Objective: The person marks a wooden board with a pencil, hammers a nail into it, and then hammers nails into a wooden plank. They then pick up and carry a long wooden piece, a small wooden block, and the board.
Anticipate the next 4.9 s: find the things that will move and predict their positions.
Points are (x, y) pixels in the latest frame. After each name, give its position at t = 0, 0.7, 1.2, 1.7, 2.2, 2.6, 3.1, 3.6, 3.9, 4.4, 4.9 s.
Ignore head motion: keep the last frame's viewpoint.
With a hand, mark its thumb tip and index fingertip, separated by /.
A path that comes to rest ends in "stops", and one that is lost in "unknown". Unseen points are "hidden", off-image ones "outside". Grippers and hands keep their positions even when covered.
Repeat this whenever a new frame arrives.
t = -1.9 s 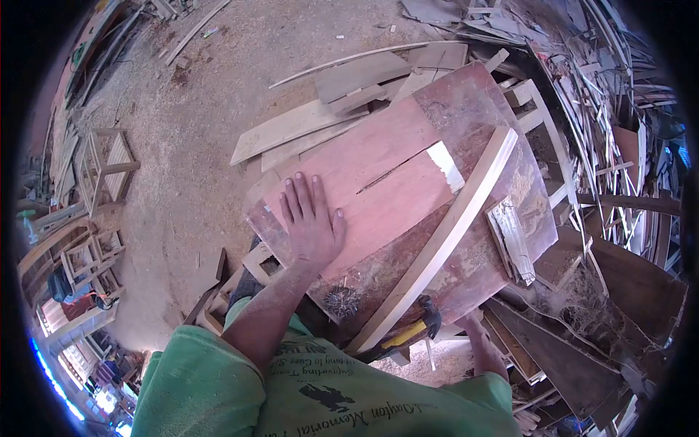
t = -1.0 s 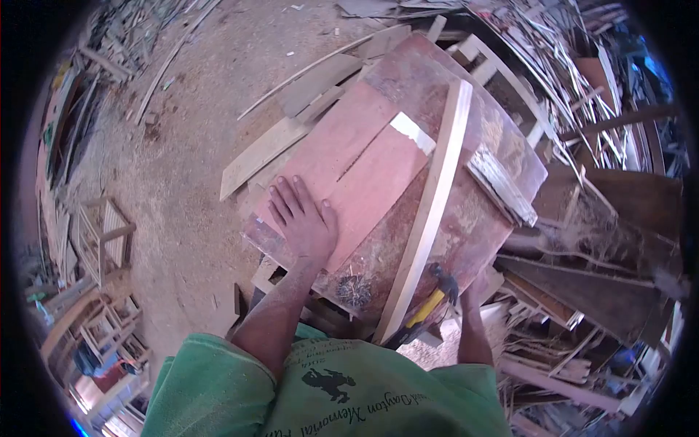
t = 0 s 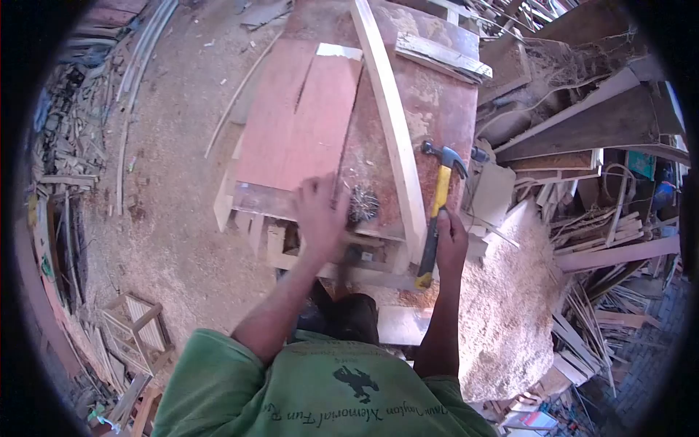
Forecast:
claw hammer with yellow and black handle: (438, 205) (449, 228) (327, 191) (298, 163) (292, 148) (299, 145) (296, 134) (294, 142) (294, 142) (287, 143) (407, 248)
left hand: (344, 191)/(335, 182) (355, 207)/(355, 201) (272, 153)/(271, 143) (277, 130)/(276, 125) (270, 136)/(262, 116) (271, 138)/(257, 114) (270, 139)/(254, 115) (269, 138)/(254, 113) (267, 137)/(253, 111) (267, 140)/(254, 115) (339, 217)/(336, 202)
right hand: (443, 215)/(445, 209) (427, 239)/(444, 229) (319, 215)/(334, 181) (294, 184)/(304, 143) (285, 173)/(288, 132) (296, 167)/(297, 131) (288, 161)/(296, 122) (298, 167)/(302, 134) (297, 168)/(298, 133) (296, 175)/(290, 141) (401, 271)/(418, 242)

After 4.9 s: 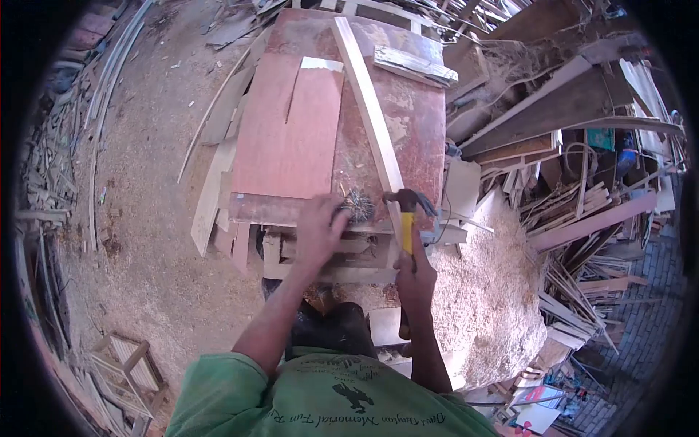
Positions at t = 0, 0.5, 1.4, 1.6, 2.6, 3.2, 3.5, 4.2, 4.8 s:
claw hammer with yellow and black handle: (407, 235) (414, 262) (345, 199) (334, 195) (340, 192) (341, 152) (337, 157) (349, 142) (322, 153)
left hand: (342, 214)/(338, 200) (359, 221)/(358, 214) (286, 157)/(285, 149) (295, 145)/(293, 137) (306, 140)/(304, 134) (306, 145)/(295, 131) (313, 163)/(276, 144) stops
right hand: (406, 256)/(417, 227) (414, 282)/(423, 257) (344, 234)/(361, 193) (334, 235)/(348, 193) (342, 226)/(355, 186) (342, 190)/(356, 148) (344, 194)/(349, 164) (340, 183)/(358, 141) (329, 191)/(335, 162)

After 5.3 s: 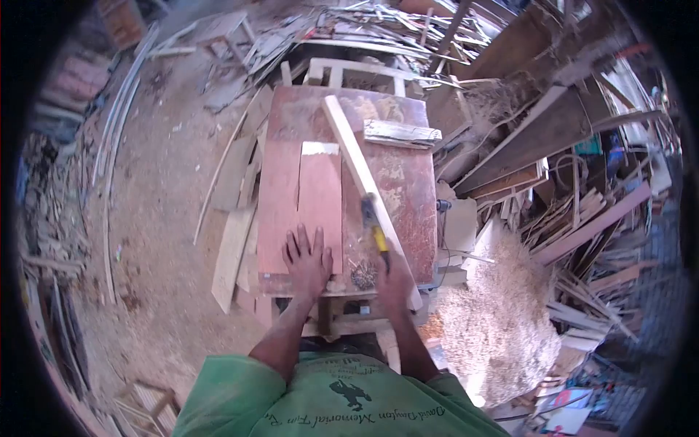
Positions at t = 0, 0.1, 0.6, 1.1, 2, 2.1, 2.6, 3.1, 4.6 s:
claw hammer with yellow and black handle: (378, 236) (403, 229) (408, 223) (410, 226) (457, 204) (463, 207) (483, 201) (468, 204) (457, 224)
short weathered wooden block: (402, 134) (402, 134) (402, 134) (419, 156) (422, 198) (423, 197) (430, 194) (428, 195) (418, 193)
left hand: (326, 251)/(316, 227) (326, 251)/(317, 226) (398, 152)/(400, 121) (411, 172)/(410, 145) (411, 222)/(407, 195) (410, 222)/(407, 194) (421, 216)/(418, 189) (419, 216)/(415, 190) (396, 203)/(398, 179)
right hand: (382, 260)/(391, 241) (404, 255)/(416, 238) (410, 232)/(424, 214) (416, 236)/(426, 226) (463, 222)/(470, 204) (467, 219)/(480, 202) (489, 216)/(501, 199) (473, 218)/(484, 201) (464, 235)/(475, 221)

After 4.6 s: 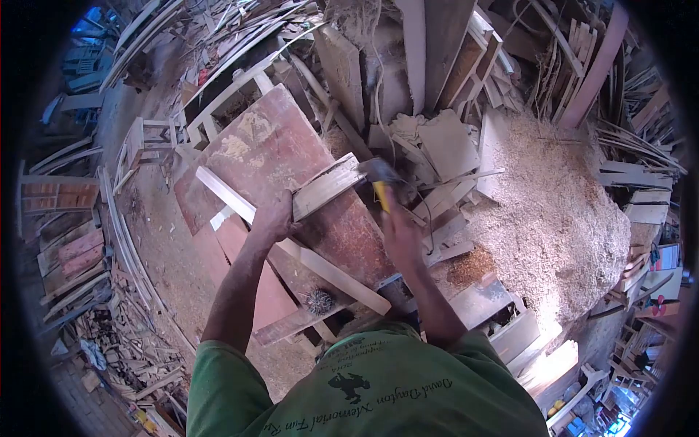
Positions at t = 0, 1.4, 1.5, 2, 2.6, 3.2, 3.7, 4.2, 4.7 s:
claw hammer with yellow and black handle: (382, 198) (383, 179) (389, 179) (389, 184) (368, 185) (350, 237) (370, 247) stops
short weathered wooden block: (324, 188) (342, 170) (346, 165) (353, 159) (361, 151) (270, 272) (244, 342) (217, 303) (219, 263)
left hand: (298, 224)/(285, 199) (337, 190)/(319, 167) (339, 189)/(321, 166) (344, 186)/(325, 164) (347, 184)/(325, 162) (250, 297)/(300, 298) (204, 363)/(239, 357) (222, 316)/(218, 303) (222, 276)/(208, 265)
right hand: (387, 215)/(393, 188) (391, 201)/(394, 170) (392, 200)/(398, 169) (389, 199)/(397, 170) (383, 208)/(383, 180) (343, 282)/(327, 250) (285, 367)/(281, 334) (270, 363)/(273, 339) (318, 300)/(315, 279)

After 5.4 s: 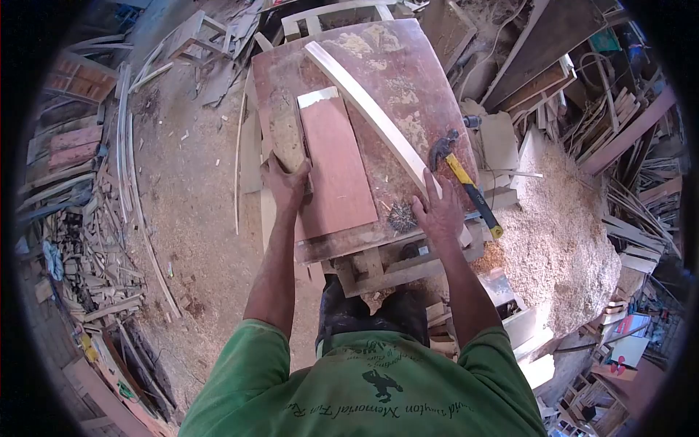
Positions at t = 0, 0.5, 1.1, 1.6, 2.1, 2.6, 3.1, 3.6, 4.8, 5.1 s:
long pale wooden beam: (391, 133) (391, 133) (391, 133) (391, 133) (391, 133) (391, 133) (391, 133) (396, 140) (350, 265) (349, 278)
short weathered wooden block: (286, 133) (288, 133) (289, 137) (289, 135) (288, 137) (290, 148) stops
left hand: (307, 163)/(273, 152) (309, 160)/(275, 151) (310, 159)/(275, 151) (308, 159)/(274, 149) (310, 160)/(272, 149) (303, 271)/(272, 265) (369, 399)/(360, 401) (346, 393)/(340, 389) (319, 375)/(309, 358) (359, 371)/(360, 352)
right hand: (417, 199)/(428, 170) (417, 199)/(428, 169) (417, 199)/(427, 169) (416, 200)/(426, 168) (418, 200)/(428, 169) (422, 199)/(432, 171) (427, 202)/(440, 176) (453, 230)/(457, 204) (358, 361)/(365, 339) (359, 375)/(362, 349)

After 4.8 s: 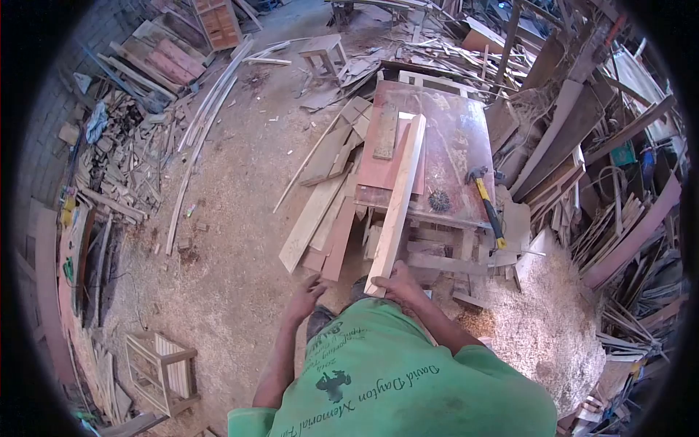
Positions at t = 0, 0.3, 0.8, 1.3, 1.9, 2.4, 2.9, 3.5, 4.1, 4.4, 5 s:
long pale wooden beam: (401, 199) (399, 198) (378, 207) (387, 219) (443, 188) (449, 181) (447, 182) (447, 179) (380, 213) (377, 223) (348, 244)
left hand: (326, 284)/(320, 275) (384, 260)/(384, 259) (350, 276)/(368, 282) (389, 278)/(386, 269) (507, 267)/(487, 221) (502, 251)/(479, 205) (502, 241)/(477, 206) (502, 225)/(473, 192) (364, 290)/(354, 276) (351, 310)/(333, 287) (293, 350)/(281, 329)
right hand: (373, 279)/(384, 268) (374, 280)/(382, 266) (387, 270)/(387, 272) (402, 241)/(393, 238) (479, 204)/(456, 200) (476, 195)/(449, 193) (475, 194)/(445, 189) (475, 187)/(446, 179) (411, 193)/(403, 195) (397, 189)/(386, 191) (365, 218)/(345, 220)

